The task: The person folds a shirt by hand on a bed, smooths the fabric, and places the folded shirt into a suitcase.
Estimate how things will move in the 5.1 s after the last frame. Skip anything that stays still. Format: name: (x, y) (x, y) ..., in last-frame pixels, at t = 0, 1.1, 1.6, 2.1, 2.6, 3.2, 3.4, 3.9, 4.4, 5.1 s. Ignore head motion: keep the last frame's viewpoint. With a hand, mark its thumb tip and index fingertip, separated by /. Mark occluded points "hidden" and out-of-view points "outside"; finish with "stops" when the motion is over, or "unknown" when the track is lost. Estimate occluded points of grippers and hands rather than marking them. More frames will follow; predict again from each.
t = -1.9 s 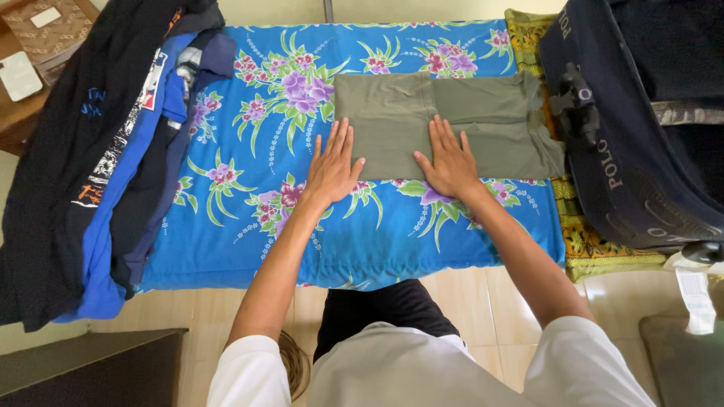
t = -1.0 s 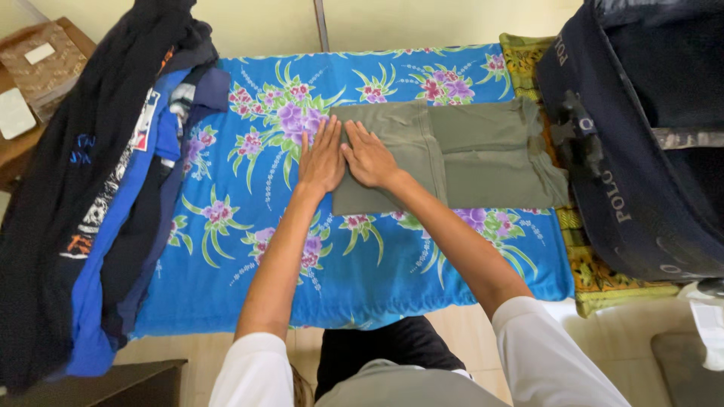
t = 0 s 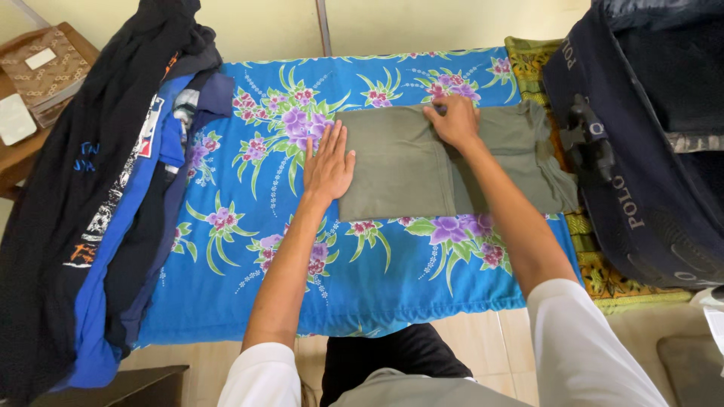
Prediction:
olive green shirt: (452, 162) (453, 162) (453, 162) (451, 161) (454, 164) (452, 162) (446, 163) (421, 169) (414, 163) (414, 163)
left hand: (351, 153)/(341, 127) (351, 151)/(342, 126) (350, 151)/(339, 126) (350, 166)/(330, 144) (351, 214)/(334, 199) (348, 213)/(331, 204) (341, 213)/(324, 204) (311, 218)/(298, 212) (322, 177)/(308, 149) (325, 178)/(312, 150)
right hand: (426, 111)/(437, 105) (414, 149)/(426, 124) (378, 183)/(381, 151) (431, 146)/(432, 135) (358, 116)/(357, 105) (340, 116)/(343, 108) (334, 112)/(336, 107) (308, 122)/(308, 113) (323, 151)/(330, 122) (421, 142)/(434, 110)

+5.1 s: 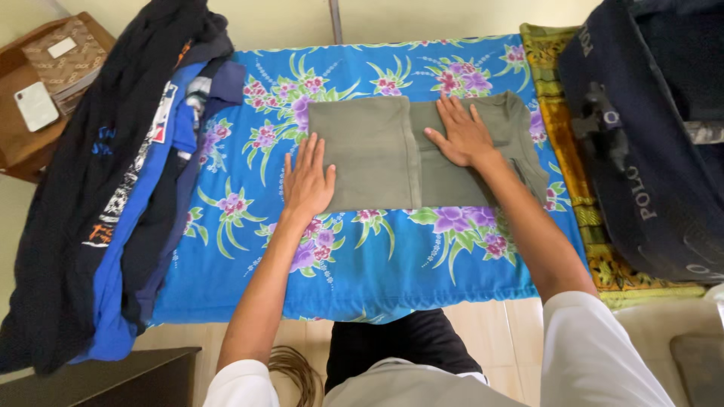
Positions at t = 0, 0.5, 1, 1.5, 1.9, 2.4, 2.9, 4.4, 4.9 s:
left hand: (332, 167)/(320, 140) (332, 167)/(320, 140) (333, 167)/(322, 139) (334, 166)/(325, 137) (335, 167)/(333, 140) (336, 165)/(331, 137) (336, 165)/(327, 135) (324, 192)/(293, 165) (323, 182)/(309, 150)
right hand: (428, 132)/(441, 100) (493, 111)/(501, 89) (519, 96)/(518, 90) (494, 90)/(497, 75) (484, 118)/(497, 95) (355, 172)/(355, 142) (457, 175)/(470, 139) (497, 168)/(514, 138) (342, 183)/(346, 146)

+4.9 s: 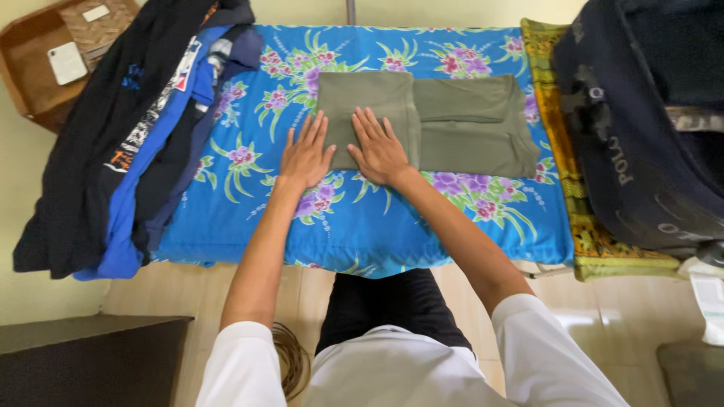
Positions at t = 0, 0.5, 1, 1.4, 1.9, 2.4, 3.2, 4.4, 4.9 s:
olive green shirt: (423, 123) (423, 123) (423, 123) (423, 123) (423, 123) (423, 123) (423, 123) (427, 129) (439, 127)
left hand: (333, 147)/(323, 117) (340, 146)/(327, 115) (349, 100)/(339, 75) (348, 106)/(338, 80) (350, 106)/(339, 80) (351, 107)/(340, 80) (350, 107)/(339, 81) (336, 117)/(322, 114) (380, 91)/(370, 81)
right hand: (350, 147)/(357, 113) (402, 142)/(419, 111) (372, 116)/(384, 86) (368, 114)/(376, 86) (385, 101)/(407, 73) (385, 130)/(398, 101) (371, 149)/(383, 113) (391, 153)/(409, 120) (394, 112)/(407, 97)

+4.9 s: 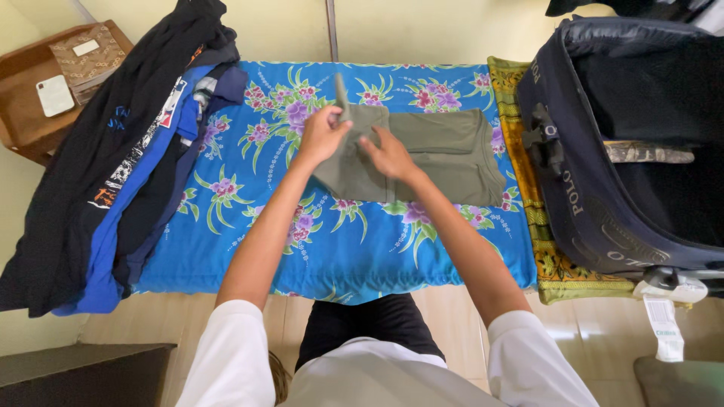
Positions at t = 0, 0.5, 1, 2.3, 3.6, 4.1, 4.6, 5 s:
olive green shirt: (405, 154) (426, 151) (430, 141) (450, 149) (449, 153) (449, 152) (451, 156) (448, 158)
left hand: (348, 122)/(340, 112) (381, 141)/(376, 117) (394, 195)/(368, 137) (428, 203)/(431, 165) (412, 200)/(417, 198) (403, 146)/(403, 143) (416, 104)/(415, 96) (410, 113)/(410, 102)
right hand: (362, 141)/(375, 126) (381, 117)/(379, 114) (425, 99)/(416, 90) (486, 166)/(503, 142) (496, 182)/(495, 175) (493, 184)/(508, 174) (493, 185)/(507, 175) (492, 187)/(504, 182)

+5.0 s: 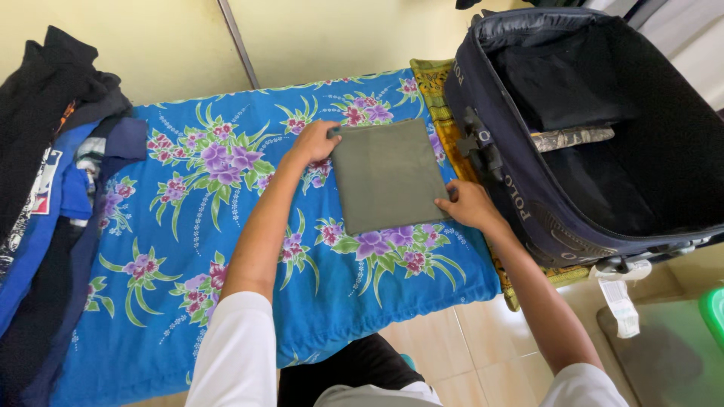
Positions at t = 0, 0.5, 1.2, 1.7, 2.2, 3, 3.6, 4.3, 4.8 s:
olive green shirt: (389, 176) (388, 174) (388, 170) (325, 163) (314, 174) (314, 169) (312, 173) stops
left hand: (340, 137)/(338, 126) (344, 132)/(344, 125) (338, 131)/(337, 129) (258, 167)/(255, 162) (261, 211)/(256, 207) (260, 204)/(249, 194) (262, 214)/(251, 198) (280, 210)/(262, 185) (282, 212)/(262, 187)
right hand: (437, 202)/(448, 194) (437, 207)/(447, 192) (443, 190)/(448, 182) (383, 138)/(376, 123) (352, 133)/(351, 124) (369, 184)/(374, 174) (373, 188)/(372, 176) (287, 219)/(284, 193) (333, 215)/(351, 179)

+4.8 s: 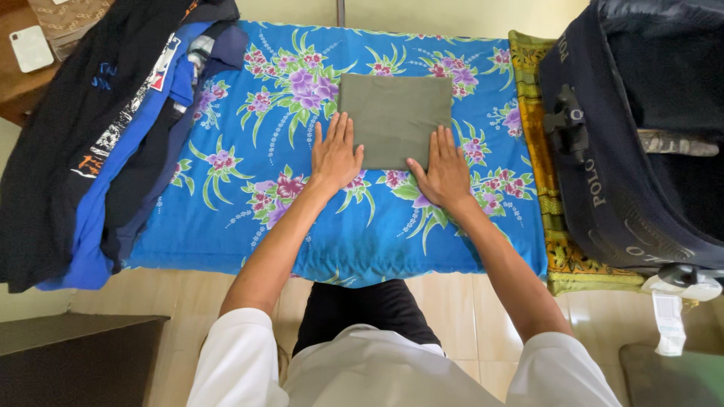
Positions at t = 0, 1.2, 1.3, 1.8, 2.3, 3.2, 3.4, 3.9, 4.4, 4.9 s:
left hand: (360, 147)/(347, 119) (382, 102)/(356, 72) (382, 104)/(354, 72) (380, 104)/(365, 77) (373, 103)/(366, 81) (375, 104)/(366, 79) (375, 104)/(366, 79) (377, 102)/(369, 76) (443, 141)/(427, 110) (387, 159)/(377, 127)
right hand: (409, 162)/(435, 132) (425, 159)/(451, 134) (422, 157)/(449, 131) (387, 129)/(395, 100) (420, 113)/(439, 80) (399, 142)/(419, 109) (413, 145)/(435, 112) (438, 150)/(456, 124) stops

